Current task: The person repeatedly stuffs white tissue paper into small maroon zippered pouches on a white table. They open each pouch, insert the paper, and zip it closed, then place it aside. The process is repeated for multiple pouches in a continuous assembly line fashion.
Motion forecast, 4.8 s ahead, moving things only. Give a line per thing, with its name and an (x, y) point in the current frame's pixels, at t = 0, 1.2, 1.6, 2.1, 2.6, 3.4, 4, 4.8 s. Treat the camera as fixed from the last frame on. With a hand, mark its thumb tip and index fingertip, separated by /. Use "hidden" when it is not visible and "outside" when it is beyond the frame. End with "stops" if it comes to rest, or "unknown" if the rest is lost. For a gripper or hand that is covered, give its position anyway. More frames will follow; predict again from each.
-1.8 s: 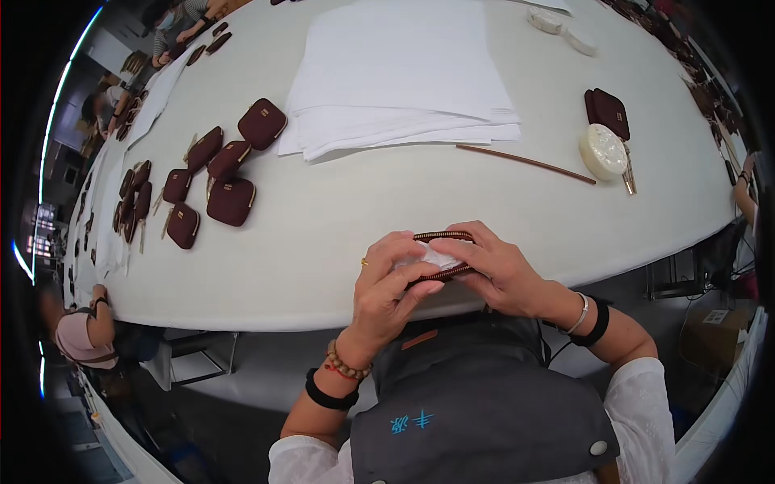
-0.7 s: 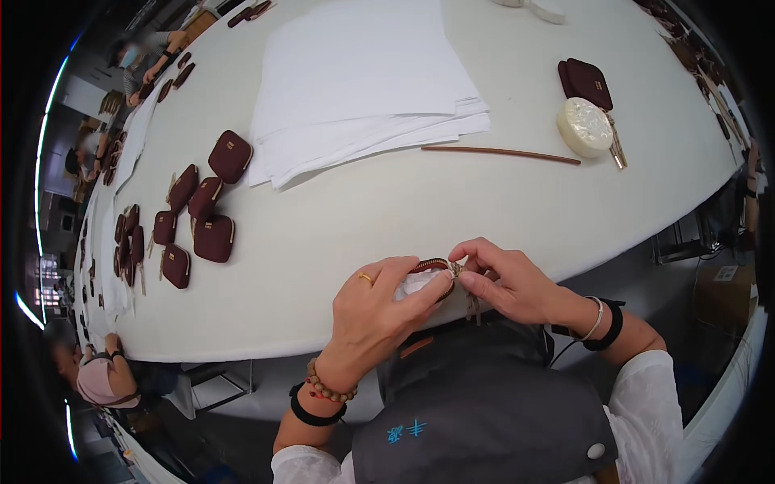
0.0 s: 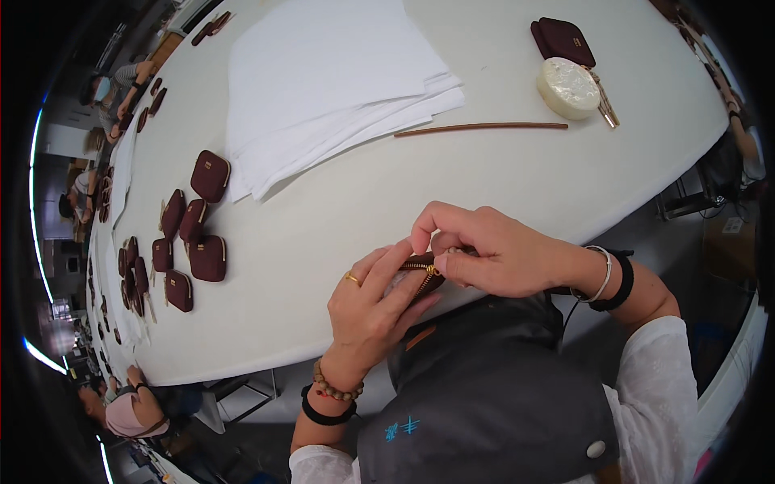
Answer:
maroon zippered pouch: (418, 276) (399, 280) (380, 301) (370, 298) (399, 307) (388, 265) (415, 258) (403, 262)
crumpled white tissue paper: hidden (400, 275) (380, 302) (379, 292) hidden hidden hidden hidden
left hand: (423, 293)/(422, 269) (422, 302)/(401, 282) (420, 301)/(374, 265) (417, 303)/(378, 259) (438, 295)/(424, 257) (352, 252)/(353, 222) (363, 282)/(346, 249) (365, 297)/(348, 261)
right hand: (447, 262)/(434, 251) (432, 253)/(416, 240) (410, 273)/(391, 259) (424, 271)/(401, 254) (416, 288)/(389, 266) (428, 269)/(418, 214) (433, 249)/(435, 146) (399, 279)/(393, 205)

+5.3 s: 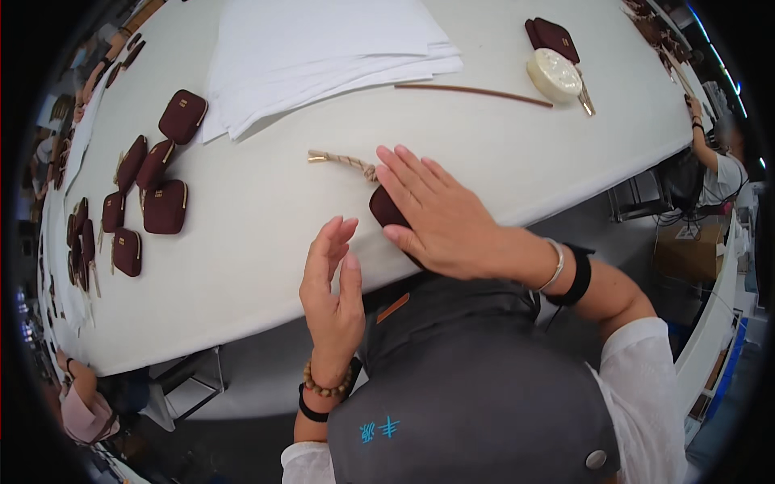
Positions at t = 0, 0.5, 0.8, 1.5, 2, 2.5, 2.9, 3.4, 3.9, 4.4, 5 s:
maroon zippered pouch: (390, 213) (423, 228) (419, 210) (405, 211) (405, 211) (406, 230) (413, 234) (417, 236) (433, 225) (442, 209) (409, 228)
left hand: (354, 259)/(335, 222) (415, 288)/(415, 216) (436, 256)/(405, 188) (369, 228)/(341, 185) (345, 249)/(308, 206) (433, 288)/(393, 206) (425, 272)/(417, 206) (398, 239)/(383, 212) (367, 235)/(353, 203) (434, 252)/(427, 201) (409, 236)/(353, 199)
right hand: (387, 232)/(382, 166) (434, 188)/(420, 154) (458, 188)/(429, 180) (431, 184)/(447, 93) (387, 212)/(388, 97) (415, 234)/(409, 168) (475, 234)/(449, 196) (459, 247)/(441, 207) (472, 179)/(456, 175) (485, 198)/(482, 161) (456, 229)/(454, 185)

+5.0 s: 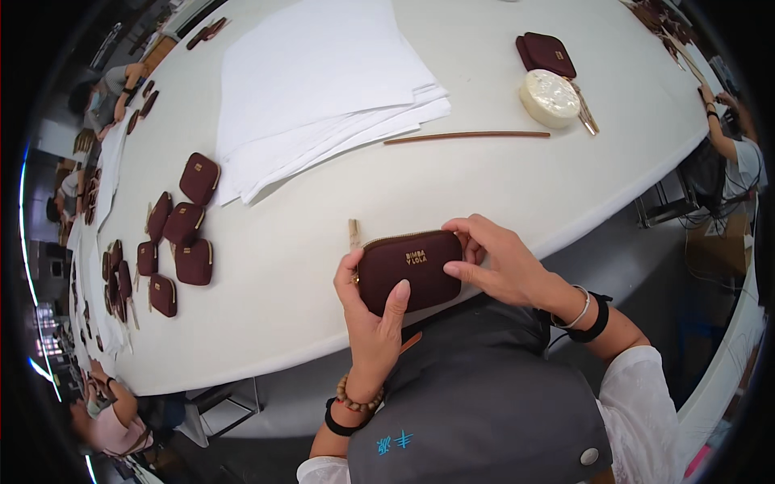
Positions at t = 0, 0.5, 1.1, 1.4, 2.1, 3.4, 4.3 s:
maroon zippered pouch: (409, 270) (420, 338) (363, 266) (388, 274) (403, 299) (410, 306) (402, 316)
left hand: (402, 284)/(351, 251) (415, 296)/(377, 213) (316, 235)/(314, 220) (359, 268)/(342, 244) (403, 314)/(405, 310) (406, 314)/(395, 300) (404, 318)/(387, 310)
right hand: (451, 271)/(448, 227) (417, 282)/(382, 278) (434, 280)/(434, 275) (435, 264)/(432, 242) (447, 300)/(442, 291) (449, 273)/(454, 267) (440, 288)/(430, 279)

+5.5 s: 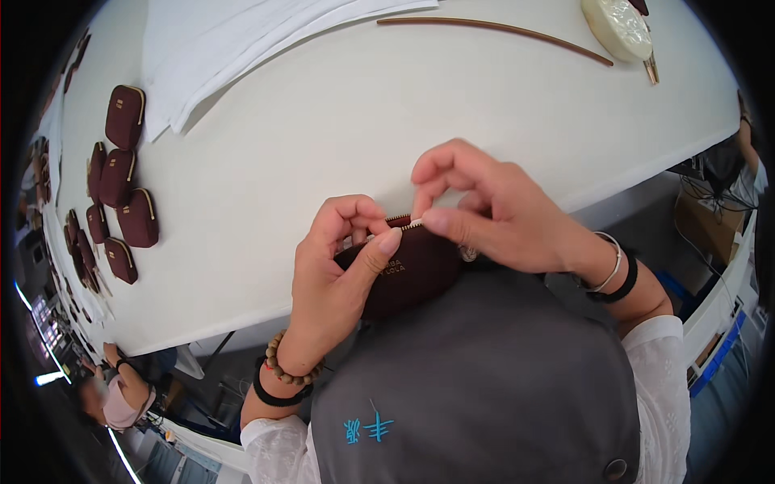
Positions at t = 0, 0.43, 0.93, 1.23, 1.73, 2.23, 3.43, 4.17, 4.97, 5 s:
maroon zippered pouch: (403, 266) (404, 268) (400, 266) (390, 276) (410, 268) (389, 242) (396, 228) (417, 241) (427, 225) (426, 223)
crumpled white tissue paper: hidden hidden (349, 240) (377, 276) (412, 287) (387, 250) (400, 232) (423, 245) (427, 221) (426, 220)
left hand: (397, 235)/(382, 214) (389, 230)/(370, 217) (390, 249)/(365, 219) (408, 301)/(369, 260) (426, 285)/(384, 278) (373, 258)/(344, 248) (373, 249)/(368, 241) (371, 248)/(386, 222) (382, 236)/(438, 206) (381, 232)/(439, 203)
right hand: (435, 215)/(429, 194) (431, 232)/(439, 209) (440, 230)/(447, 209) (456, 265)/(454, 230) (442, 255)/(455, 235) (456, 241)/(451, 230) (454, 220)/(452, 206) (470, 211)/(460, 186) (471, 196)/(455, 169) (472, 194)/(457, 168)

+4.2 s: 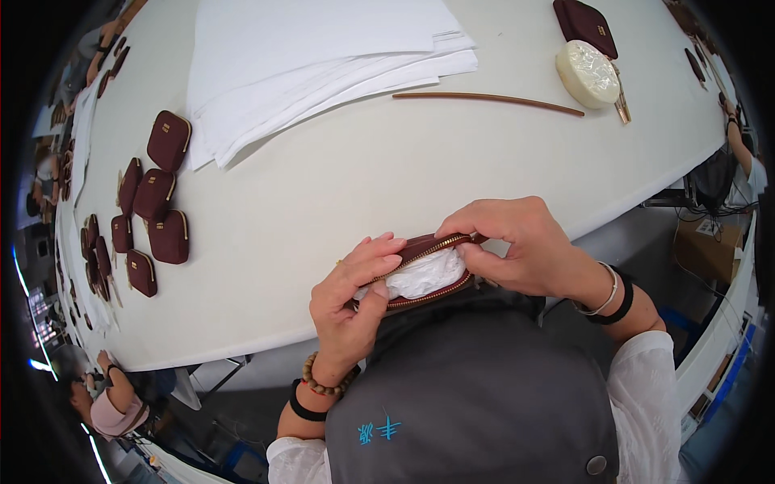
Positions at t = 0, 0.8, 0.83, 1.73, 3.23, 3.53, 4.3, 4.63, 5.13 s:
maroon zippered pouch: (418, 271) (425, 257) (424, 256) (424, 252) (427, 254) (438, 255) (417, 258) (409, 255) (411, 264)
crumpled white tissue paper: (423, 275) (426, 254) (425, 253) (432, 248) (436, 251) (444, 254) (408, 257) (402, 253) (403, 266)
left hand: (381, 278)/(394, 256) (390, 267)/(434, 241) (389, 264)/(434, 240) (379, 270)/(416, 241) (437, 286)/(422, 253) (442, 290)/(426, 250) (387, 271)/(365, 245) (377, 267)/(360, 252) (363, 268)/(353, 264)
right hand: (459, 245)/(452, 228) (459, 234)/(446, 213) (460, 232)/(447, 211) (465, 224)/(468, 215) (471, 224)/(473, 210) (467, 233)/(466, 219) (446, 293)/(420, 259) (450, 281)/(419, 258) (436, 290)/(409, 260)

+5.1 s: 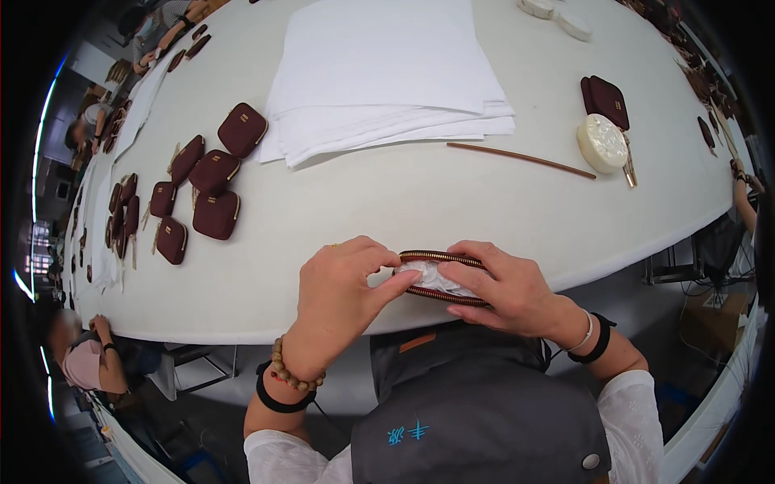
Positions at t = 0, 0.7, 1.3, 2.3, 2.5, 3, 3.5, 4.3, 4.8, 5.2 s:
maroon zippered pouch: (443, 276) (441, 265) (450, 264) (462, 286) (462, 283) (462, 281) (462, 280) (444, 264) (477, 254) (493, 232)
crumpled white tissue paper: (436, 277) (429, 265) (439, 265) (468, 285) (467, 285) (465, 283) (462, 281) hidden hidden hidden
left hand: (402, 272)/(394, 267) (394, 283)/(398, 270) (410, 281)/(401, 264) (460, 303)/(460, 288) (459, 305)/(457, 291) (439, 312)/(448, 296) (471, 313)/(457, 292) (474, 303)/(467, 292) (509, 286)/(513, 259) (495, 259)/(497, 218)
right hand: (458, 308)/(444, 269) (470, 289)/(446, 260) (471, 286)/(464, 263) (498, 284)/(472, 258) (492, 285)/(464, 254) (461, 312)/(449, 278) (501, 258)/(485, 228) (485, 279)/(471, 251) (527, 288)/(512, 266) (460, 310)/(434, 272)

